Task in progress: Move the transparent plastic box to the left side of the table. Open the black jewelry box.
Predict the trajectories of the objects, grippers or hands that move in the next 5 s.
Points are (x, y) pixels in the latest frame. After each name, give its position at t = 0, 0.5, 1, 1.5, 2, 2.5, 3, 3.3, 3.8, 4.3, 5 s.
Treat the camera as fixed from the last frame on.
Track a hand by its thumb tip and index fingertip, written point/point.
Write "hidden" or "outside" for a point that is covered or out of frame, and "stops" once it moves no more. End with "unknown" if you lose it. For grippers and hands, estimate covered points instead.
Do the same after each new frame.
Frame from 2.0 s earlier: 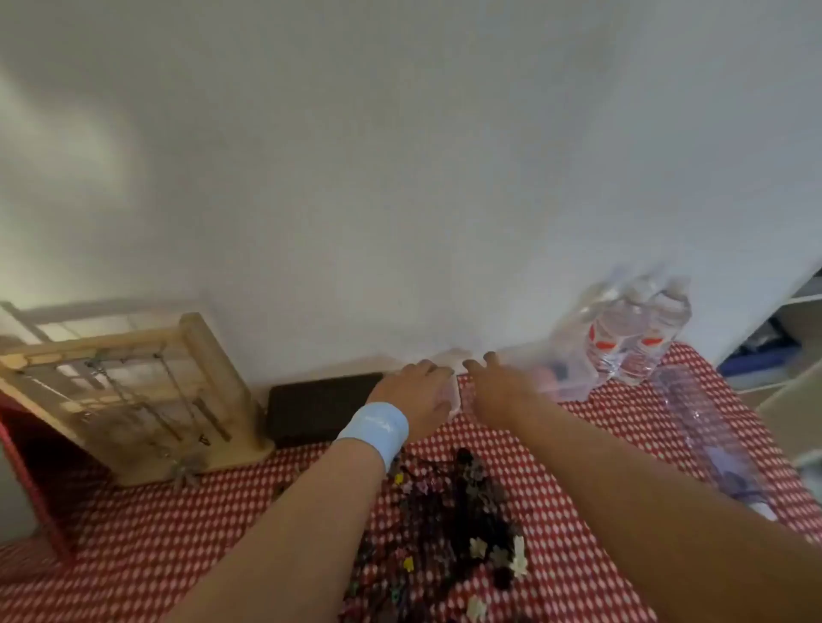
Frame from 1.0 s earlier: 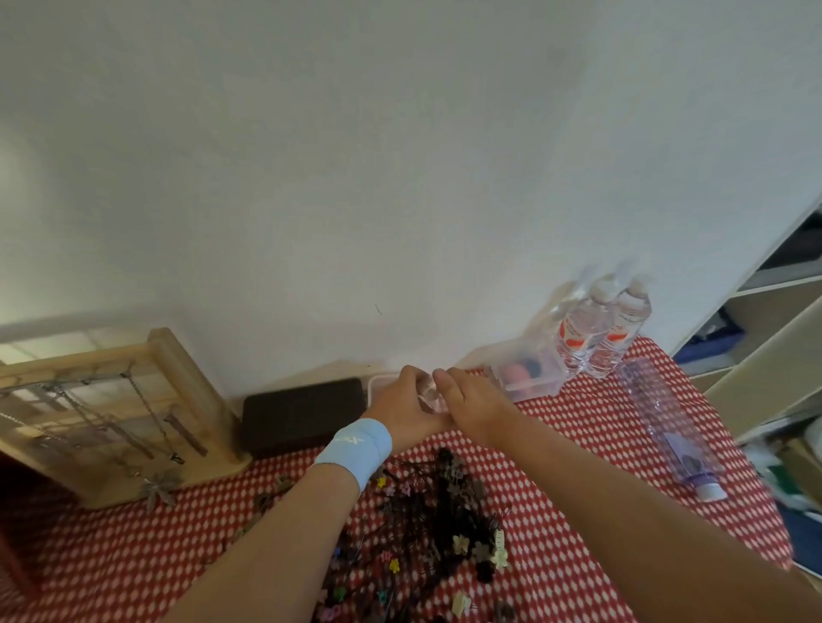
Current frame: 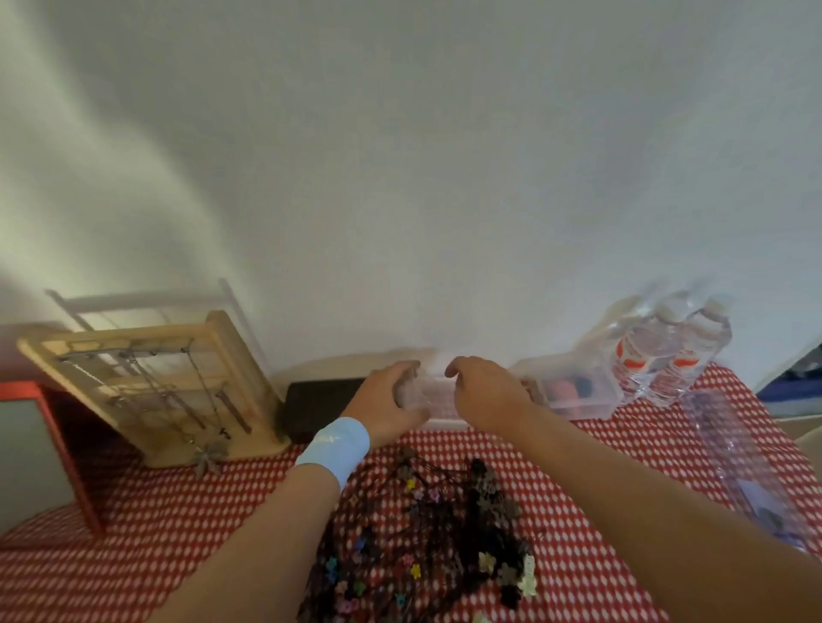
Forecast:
small round transparent plastic box: (430, 390) (257, 477) (245, 499) hidden hidden hidden hidden hidden hidden hidden hidden
black jewelry box with hinged lid: (321, 409) (321, 409) (321, 409) (335, 423) (341, 422) (340, 427) (342, 424) (347, 424) (345, 413) (341, 433) (346, 420)
left hand: (433, 413)/(420, 362) (277, 497)/(266, 468) (248, 501)/(245, 446) (297, 457)/(305, 421) (300, 442)/(308, 423) (308, 434)/(314, 413) (306, 431)/(323, 392) (325, 439)/(341, 393) (349, 431)/(347, 442) (303, 447)/(309, 415) (312, 469)/(326, 454)
right hand: (462, 385)/(449, 370) (287, 459)/(276, 452) (266, 469)/(255, 447) (368, 437)/(359, 409) (379, 436)/(376, 429) (357, 434)/(361, 406) (362, 423)/(359, 402) (372, 390)/(382, 384) (380, 412)/(369, 376) (377, 426)/(369, 407) (373, 433)/(351, 390)

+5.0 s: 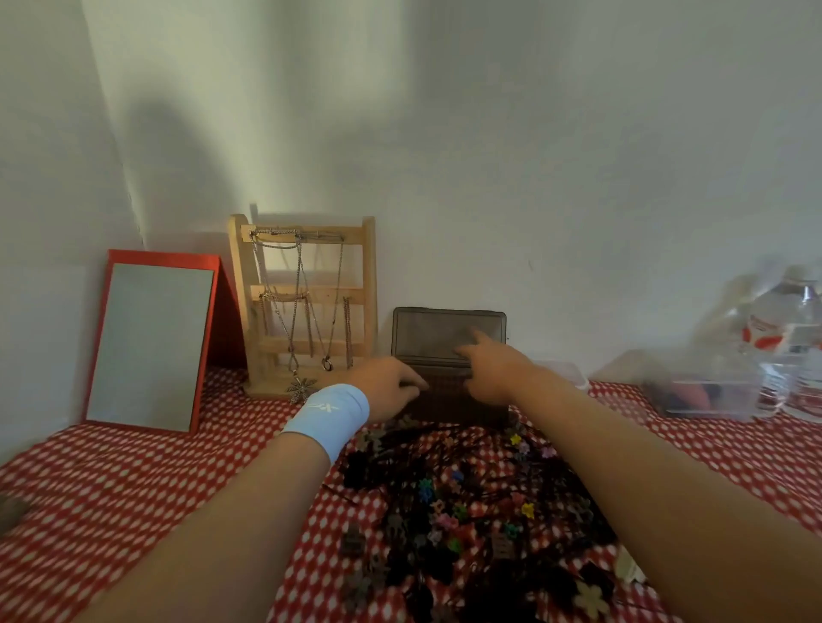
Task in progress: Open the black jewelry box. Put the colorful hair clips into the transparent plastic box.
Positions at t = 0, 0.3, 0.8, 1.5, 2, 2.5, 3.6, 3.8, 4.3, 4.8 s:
black flower hair clip: (356, 471) (356, 471) (356, 471) (356, 471) (356, 471) (356, 471) (356, 471) (356, 471) (363, 464) (375, 367)
left hand: (417, 382)/(428, 382) (376, 390)/(385, 391) (380, 427)/(382, 424) (364, 383)/(369, 374) (407, 359)/(413, 348) (405, 375)/(414, 368) (350, 428)/(347, 426) (357, 451)/(367, 447) (356, 459)/(362, 453) (371, 365)/(387, 358)
right hand: (473, 383)/(454, 343) (425, 365)/(411, 369) (410, 413)/(386, 406) (404, 417)/(387, 420) (431, 380)/(421, 368) (444, 383)/(431, 383) (379, 463)/(368, 454) (388, 441)/(359, 438) (369, 463)/(368, 449) (380, 426)/(366, 412)

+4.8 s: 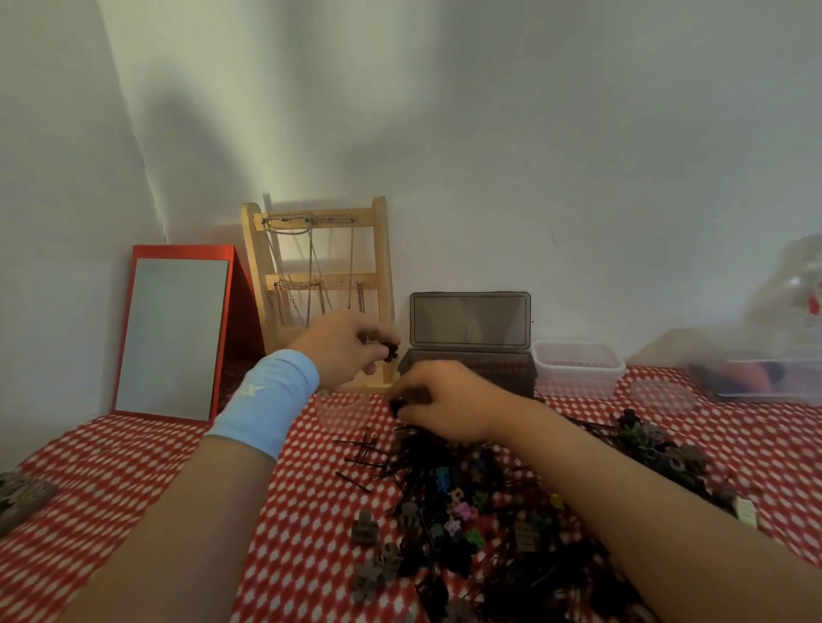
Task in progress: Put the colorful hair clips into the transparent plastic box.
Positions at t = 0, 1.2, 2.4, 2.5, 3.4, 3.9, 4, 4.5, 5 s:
small round transparent plastic box: (344, 414) (383, 397) (438, 410) stops
small blue hair clip: (442, 473) (442, 473) (442, 473) (442, 473) (442, 473) (443, 473) (443, 473) (431, 448) (434, 435)
left hand: (384, 348)/(401, 341) (406, 397)/(398, 357) (411, 418)/(408, 415) (406, 416)/(407, 420) (446, 347)/(443, 331) (452, 474)/(454, 458) (452, 484)/(455, 465) (428, 446)/(433, 439) (425, 391)/(437, 382)
right hand: (395, 410)/(380, 397) (458, 415)/(433, 412) (473, 470)/(469, 464) (470, 464)/(469, 457) (483, 454)/(480, 449) (472, 472)/(468, 465) (469, 479)/(467, 469) (444, 391)/(449, 388) (461, 478)/(438, 474)

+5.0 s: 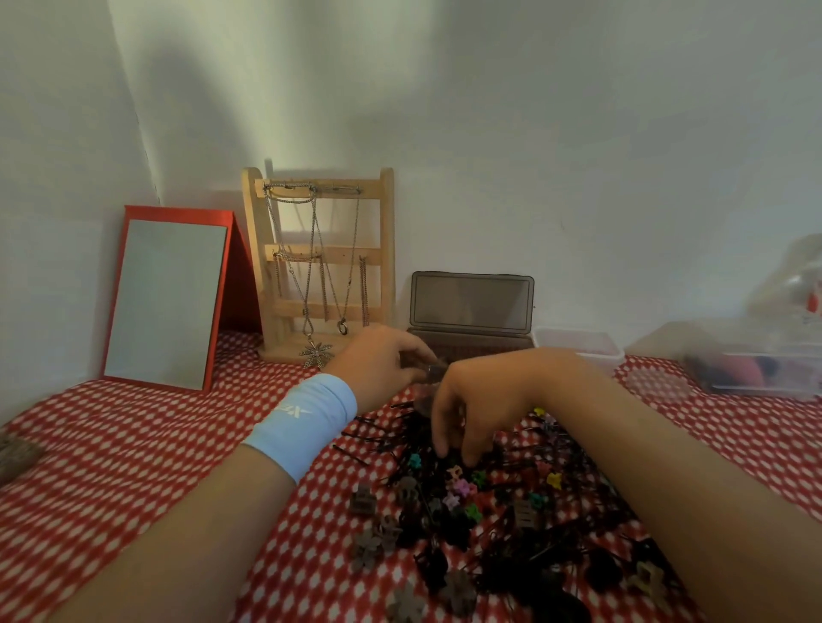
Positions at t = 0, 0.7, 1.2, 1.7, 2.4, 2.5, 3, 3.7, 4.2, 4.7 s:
small blue hair clip: (435, 413) (439, 397) hidden hidden hidden hidden hidden hidden hidden hidden
gray flower hair clip: (366, 547) (366, 547) (366, 547) (366, 547) (366, 547) (366, 547) (366, 547) (366, 547) (366, 547) (369, 490)
left hand: (426, 370)/(439, 360) (425, 437)/(429, 437) (410, 381)/(415, 375) (364, 507)/(375, 493) (403, 379)/(415, 361) (414, 350)/(420, 329) (447, 322)/(450, 296) (405, 453)/(417, 444) (397, 415)/(404, 415) (391, 389)/(402, 381)
right hand: (460, 456)/(437, 451) (455, 374)/(446, 365) (418, 430)/(400, 425) (421, 459)/(413, 451) (426, 439)/(414, 427) (453, 387)/(442, 380) (474, 334)/(469, 303) (423, 571)/(392, 543) (386, 494)/(381, 486) (364, 482)/(352, 478)

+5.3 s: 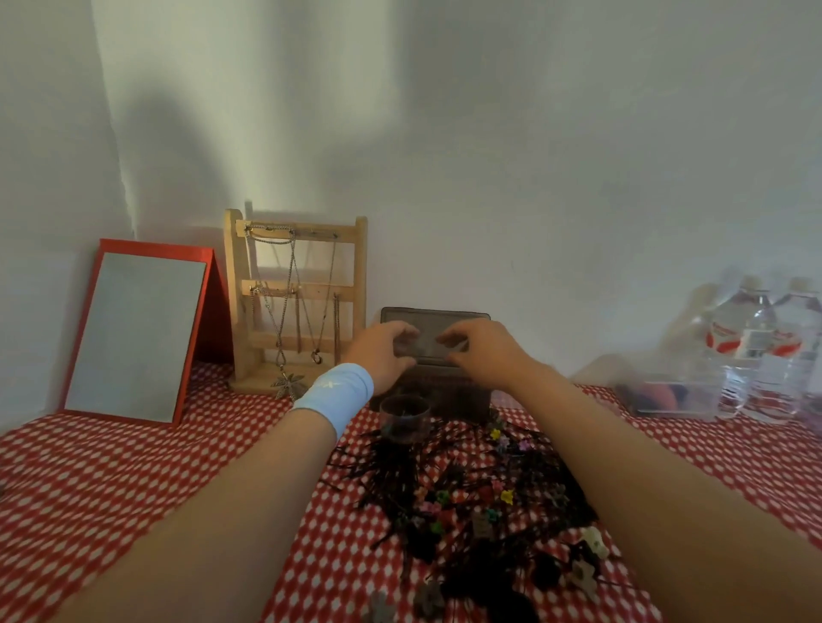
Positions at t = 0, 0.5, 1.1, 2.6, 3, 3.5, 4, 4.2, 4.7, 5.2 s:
large black flower hair clip: (511, 610) (511, 610) (511, 610) (511, 610) (511, 610) (511, 610) (511, 610) (511, 610) (513, 617) (490, 474)
left hand: (413, 362)/(419, 334) (465, 405)/(476, 400) (487, 403)/(490, 390) (445, 365)/(454, 354) (455, 484)/(446, 482) (444, 604)/(442, 582) (410, 548)/(425, 548) outside/(400, 602) (412, 573)/(428, 562) (434, 440)/(447, 433)
right hand: (449, 354)/(438, 339) (503, 429)/(485, 424) (503, 372)/(506, 383) (460, 391)/(456, 392) (465, 507)/(463, 494) (474, 535)/(467, 526) (480, 517)/(455, 514) (469, 535)/(451, 530) (477, 602)/(505, 562) (481, 448)/(460, 456)

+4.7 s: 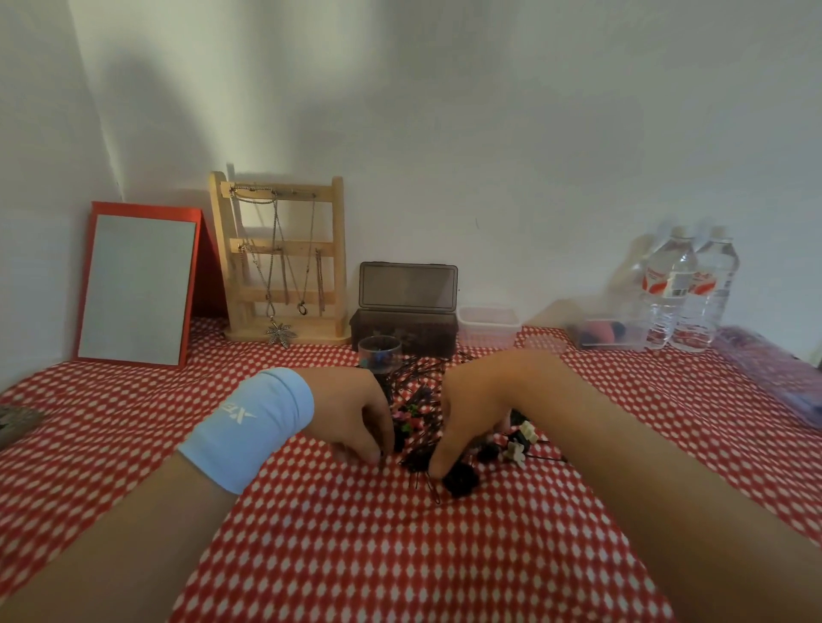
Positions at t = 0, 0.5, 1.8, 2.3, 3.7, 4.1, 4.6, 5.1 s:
small yellow hair clip: (447, 382) (447, 382) (447, 382) (447, 382) (447, 382) (447, 382) (443, 381) (420, 350)
large black flower hair clip: (460, 479) (447, 386) hidden hidden hidden hidden hidden hidden
left hand: (384, 451)/(397, 447) (402, 362)/(413, 358) (435, 467)/(444, 450) (396, 381)/(413, 370) (389, 311)/(398, 288) (400, 344)/(410, 342) (405, 396)/(409, 397) (359, 326)/(365, 321)
right hand: (431, 465)/(457, 446) (440, 367)/(423, 373) (461, 435)/(457, 420) (457, 401)/(431, 396) (412, 312)/(403, 292) (436, 356)/(420, 354) (441, 375)/(432, 373) (424, 346)/(417, 347)

